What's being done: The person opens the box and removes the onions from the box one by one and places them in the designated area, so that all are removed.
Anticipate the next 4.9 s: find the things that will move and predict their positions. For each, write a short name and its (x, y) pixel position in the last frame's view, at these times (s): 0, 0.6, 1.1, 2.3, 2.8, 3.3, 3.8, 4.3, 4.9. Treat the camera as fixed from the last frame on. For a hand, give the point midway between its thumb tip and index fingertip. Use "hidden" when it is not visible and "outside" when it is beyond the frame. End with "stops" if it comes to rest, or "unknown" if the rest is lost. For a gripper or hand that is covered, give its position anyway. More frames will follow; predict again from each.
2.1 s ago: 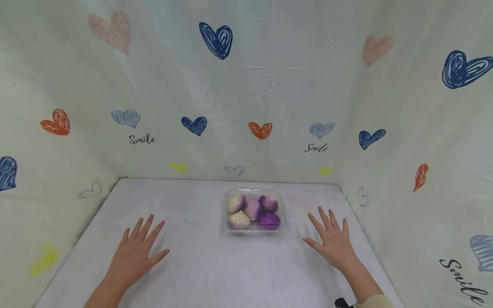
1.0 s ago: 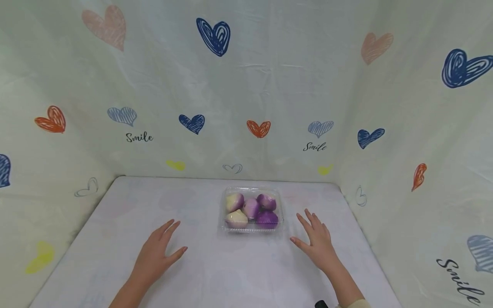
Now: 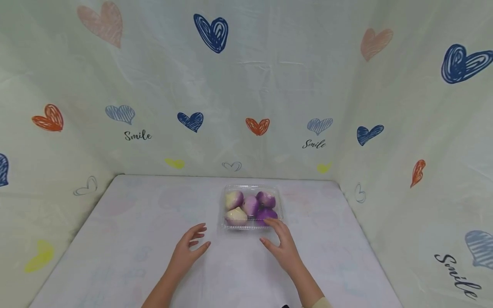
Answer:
clear plastic clamshell box: (251, 208) (251, 208) (251, 208) (253, 216) stops
mostly white onion: (236, 217) (236, 217) (236, 217) (241, 230) (243, 235) stops
left hand: (203, 236) (214, 231) (218, 230) (222, 247) (220, 247) (222, 246) (223, 247) stops
right hand: (260, 232) (244, 237) (238, 241) (232, 257) stops

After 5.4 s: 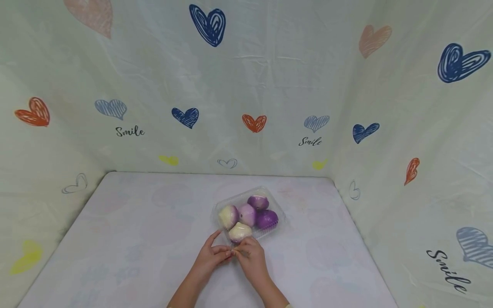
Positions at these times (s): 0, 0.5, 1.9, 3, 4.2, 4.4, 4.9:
clear plastic clamshell box: (249, 216) (248, 216) (243, 218) (226, 219) (225, 213) stops
mostly white onion: (240, 232) (240, 232) (231, 231) (209, 226) (206, 214) stops
deep purple onion: (267, 219) (267, 219) (262, 223) (243, 231) (235, 228) (233, 228) (230, 230)
left hand: (222, 244) (222, 243) (214, 243) (186, 235) (183, 229) (187, 233) (200, 241)
right hand: (229, 255) (229, 255) (222, 251) (245, 248) (240, 251) (237, 253) (232, 254)

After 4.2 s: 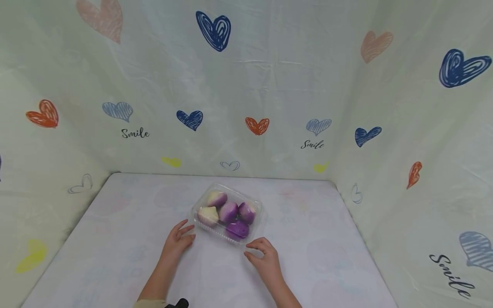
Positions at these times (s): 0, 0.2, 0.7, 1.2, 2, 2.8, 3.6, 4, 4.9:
clear plastic clamshell box: (227, 215) (226, 215) (225, 215) (226, 215) (226, 216) (225, 215) (224, 216) (224, 216) (220, 225)
mostly white onion: (208, 216) (207, 215) (205, 214) (205, 213) (205, 213) (205, 213) (205, 210) (204, 211) (198, 226)
deep purple onion: (237, 230) (235, 230) (232, 232) (231, 232) (231, 232) (231, 232) (229, 232) (228, 233) (228, 242)
left hand: (186, 230) (189, 234) (202, 243) (214, 251) (226, 253) (223, 250) (224, 247) (224, 249) (200, 251)
right hand: (242, 253) (239, 255) (234, 256) (235, 256) (234, 255) (230, 255) (230, 251) (230, 251) (239, 250)

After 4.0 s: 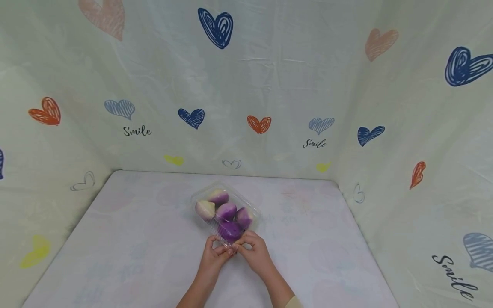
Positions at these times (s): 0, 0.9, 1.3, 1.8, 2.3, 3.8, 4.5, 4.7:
clear plastic clamshell box: (225, 215) (221, 224) (220, 228) (218, 232) stops
mostly white onion: (205, 210) (199, 224) (198, 232) (198, 242) stops
deep purple onion: (230, 231) (229, 241) (230, 243) (233, 246) stops
left hand: (225, 247) (201, 249) (187, 250) (178, 248) (185, 250) (186, 252) (182, 251) (181, 251)
right hand: (231, 249) (240, 249) (249, 243) (255, 234) (260, 216) (253, 182) (250, 178) (249, 178)

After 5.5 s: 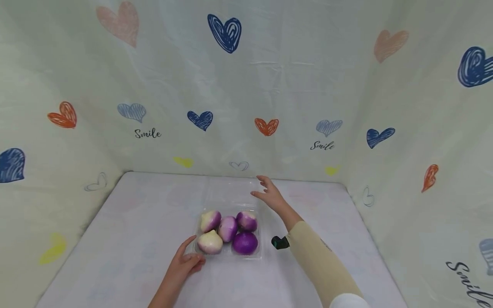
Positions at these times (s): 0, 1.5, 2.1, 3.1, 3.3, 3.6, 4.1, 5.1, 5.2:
mostly white onion: (210, 242) (213, 238) (213, 238) (213, 238) (214, 238) (216, 234) (232, 225) (270, 211) (272, 211)
right hand: (252, 185) (217, 230) (211, 238) (209, 241) (209, 240) (213, 237) (231, 229) (266, 214) (268, 214)

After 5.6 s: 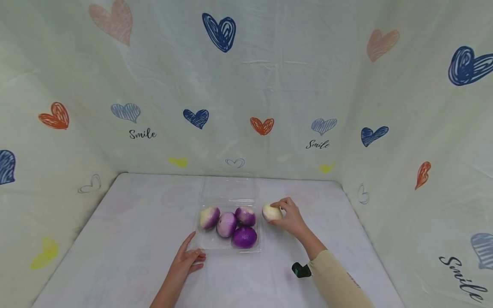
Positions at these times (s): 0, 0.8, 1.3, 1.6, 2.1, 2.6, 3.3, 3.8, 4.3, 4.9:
right hand: (268, 217) (265, 220) (264, 221) (264, 219) (253, 227) (242, 237) stops

